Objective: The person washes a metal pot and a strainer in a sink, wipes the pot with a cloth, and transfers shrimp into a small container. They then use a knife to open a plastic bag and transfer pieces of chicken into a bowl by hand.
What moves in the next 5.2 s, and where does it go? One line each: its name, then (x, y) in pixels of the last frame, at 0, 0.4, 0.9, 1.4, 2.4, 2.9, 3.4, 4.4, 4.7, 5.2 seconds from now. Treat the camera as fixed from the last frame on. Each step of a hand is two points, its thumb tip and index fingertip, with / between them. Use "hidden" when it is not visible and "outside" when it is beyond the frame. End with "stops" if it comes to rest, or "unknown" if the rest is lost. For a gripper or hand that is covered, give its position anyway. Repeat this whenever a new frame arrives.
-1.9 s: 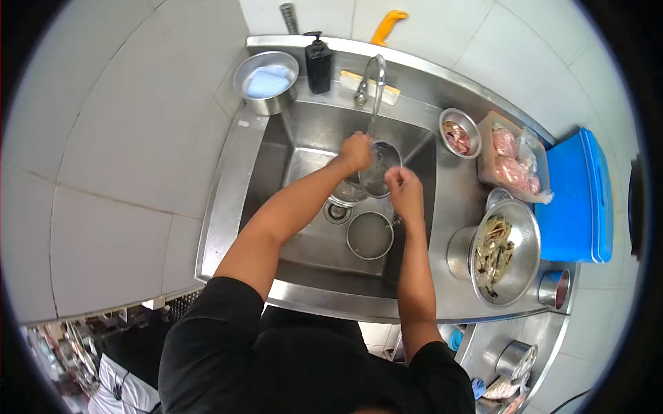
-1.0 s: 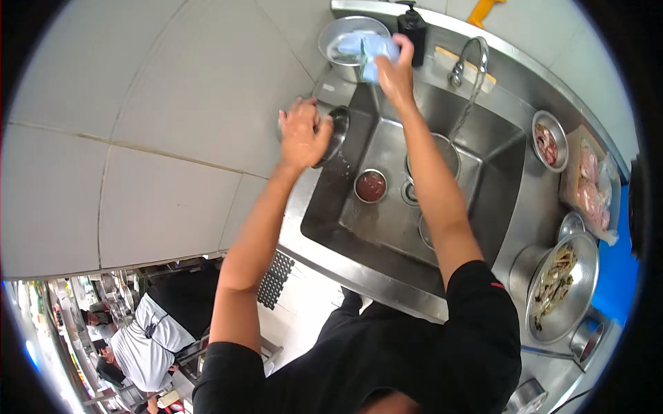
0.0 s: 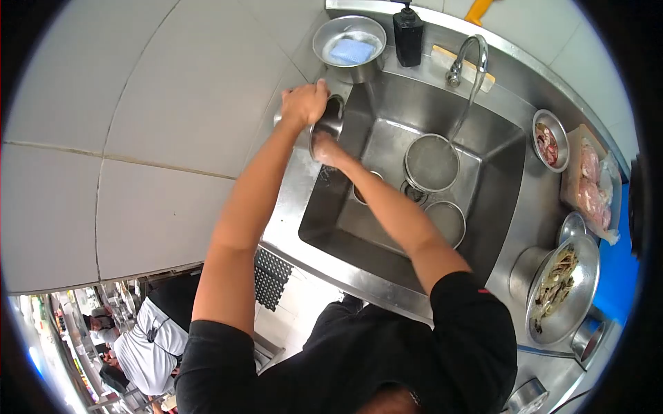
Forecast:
large steel pot: (316, 124) (312, 139) (314, 133) (321, 139) (379, 183) (404, 150) (404, 153) (424, 153) (406, 153) (385, 156)
light blue scrubbing cloth: (316, 154) (311, 159) (310, 162) (310, 165) (375, 149) (410, 142) (410, 148) (447, 179) (432, 130) (376, 62)
left hand: (321, 80)/(322, 89) (304, 142)/(307, 122) (306, 114)/(314, 109) (311, 131)/(315, 115) (373, 151)/(364, 166) (398, 127)/(400, 132) (402, 135)/(398, 140) (384, 136)/(395, 141) (409, 130)/(401, 129) (380, 143)/(376, 145)
right hand: (302, 146)/(303, 146) (302, 151)/(290, 142) (298, 137)/(289, 137) (304, 138)/(297, 140) (442, 93)/(459, 84) (403, 149)/(415, 134) (408, 159)/(425, 141) (452, 166)/(445, 157) (429, 132)/(441, 118) (361, 66)/(374, 45)

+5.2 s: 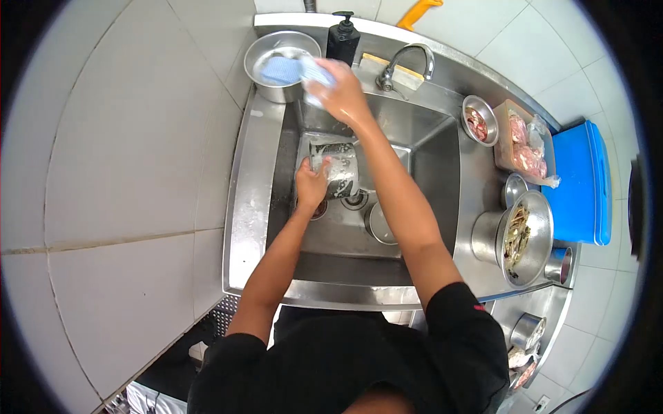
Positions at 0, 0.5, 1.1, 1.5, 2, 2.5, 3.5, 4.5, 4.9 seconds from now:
large steel pot: (335, 171) (341, 160) (385, 141) (397, 126) (394, 132) (392, 135) (399, 138) (386, 150) (377, 154)
light blue scrubbing cloth: (316, 78) (285, 66) stops
left hand: (329, 159)/(323, 162) (326, 140)/(332, 149) (372, 121)/(376, 124) (386, 103)/(389, 111) (385, 108)/(370, 104) (372, 111)/(382, 120) (397, 138)/(391, 118) (380, 124)/(379, 116) (365, 139)/(374, 142)
right hand: (309, 85)/(320, 61) (406, 95)/(398, 93) (382, 105)/(377, 107) (413, 111)/(410, 105) (402, 108)/(401, 116) (385, 107)/(389, 111) (388, 101)/(391, 113) (385, 123)/(385, 128) (380, 135)/(377, 134)

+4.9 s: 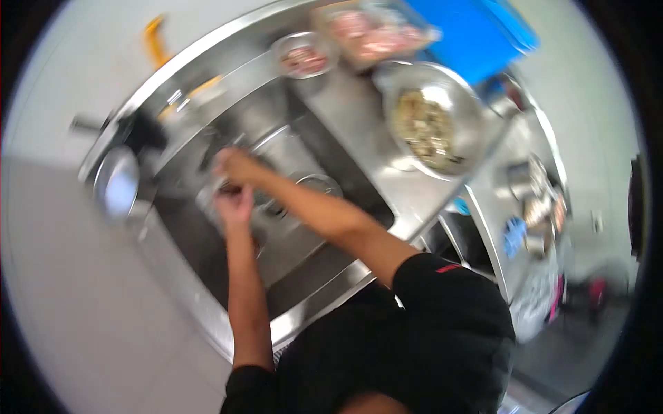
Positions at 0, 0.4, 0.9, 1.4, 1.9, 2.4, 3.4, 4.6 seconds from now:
large steel pot: (235, 179) (237, 150) (241, 148) (245, 173) (248, 177) (251, 148) (240, 164) (487, 219)
left hand: (216, 179)/(228, 170) (214, 159)/(207, 164) (223, 138)/(223, 129) (226, 150)/(216, 159) (218, 150)/(219, 165) (228, 141)/(225, 134) (207, 184)/(210, 182) (244, 223)/(235, 213)
right hand: (218, 167)/(219, 166) (230, 181)/(225, 182) (234, 172)/(229, 172) (237, 159)/(241, 157) (226, 168)/(236, 162) (245, 155)/(245, 149) (217, 155)/(221, 154) (490, 232)/(495, 223)

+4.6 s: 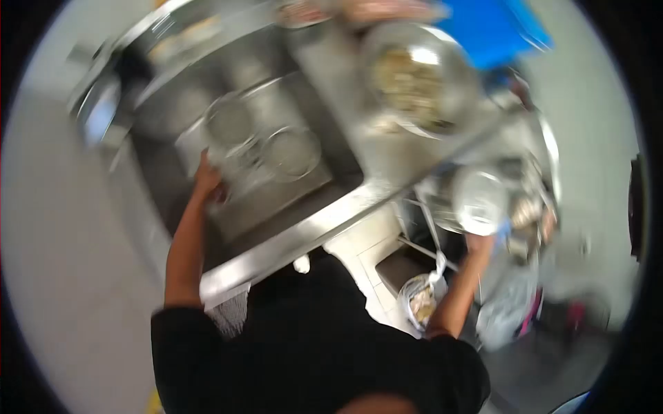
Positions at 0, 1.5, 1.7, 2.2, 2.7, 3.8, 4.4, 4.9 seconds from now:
large steel pot: (469, 201) (496, 168) stops
small steel canister: (217, 193) (208, 88) (222, 88) (149, 140) (124, 187) (118, 173) (121, 168) (127, 199)
light blue scrubbing cloth: (101, 117) (101, 117) (101, 117) (101, 117) (96, 122) (132, 161) (129, 159) (141, 201)
chrome faucet with lever: (171, 39) (171, 39) (171, 39) (173, 26) (172, 38) stops
left hand: (214, 166)/(207, 155) (188, 91)/(186, 87) (211, 85)/(210, 79) (156, 159)/(155, 132) (115, 190)/(106, 182) (99, 164)/(105, 159) (98, 155)/(105, 156) (117, 202)/(110, 190)
right hand: (472, 217)/(478, 209) (306, 141)/(297, 144) (293, 127)/(288, 131) (175, 53)/(167, 47) (94, 118)/(96, 104) (131, 177)/(127, 175) (128, 179)/(127, 175) (134, 194)/(133, 205)

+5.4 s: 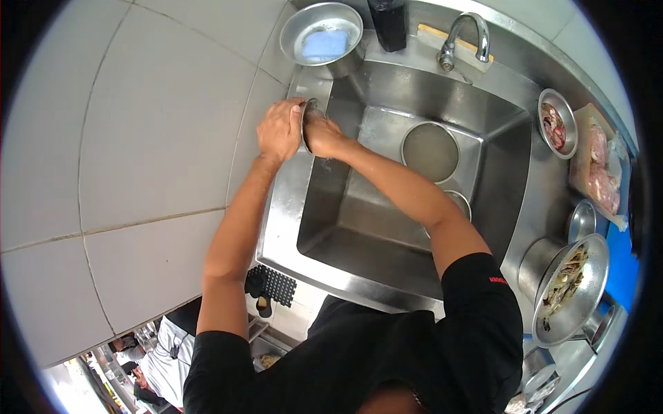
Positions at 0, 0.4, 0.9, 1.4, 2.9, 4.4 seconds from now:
small steel canister: (302, 125) (303, 125) (392, 171) (442, 180) (361, 140) (458, 142)
light blue scrubbing cloth: hidden hidden hidden (506, 185) (331, 41) (326, 41)
left hand: (296, 105)/(301, 101) (294, 108)/(300, 102) (393, 164)/(388, 144) (487, 172)/(494, 163) (342, 129)/(349, 131) (458, 108)/(449, 117)
right hand: (303, 133)/(300, 125) (306, 134)/(303, 133) (383, 147)/(374, 150) (509, 195)/(500, 189) (345, 43)/(357, 30) (463, 113)/(473, 115)

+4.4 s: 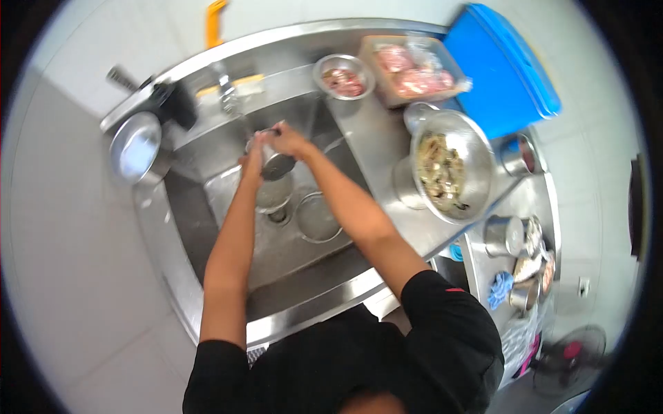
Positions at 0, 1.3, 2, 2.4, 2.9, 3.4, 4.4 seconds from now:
small steel canister: (275, 158) (258, 159) (240, 153) (259, 155) (250, 159) (255, 161) (241, 165)
left hand: (256, 134)/(259, 146) (228, 154)/(249, 151) (225, 163)/(246, 152) (231, 156)/(257, 168) (226, 160)/(250, 162) (261, 176)/(235, 155) (228, 153)/(224, 153)
right hand: (261, 135)/(273, 130) (231, 144)/(244, 142) (238, 126)/(250, 130) (245, 139)/(256, 142) (246, 145)/(253, 146) (240, 140)/(249, 143) (265, 146)/(264, 148)

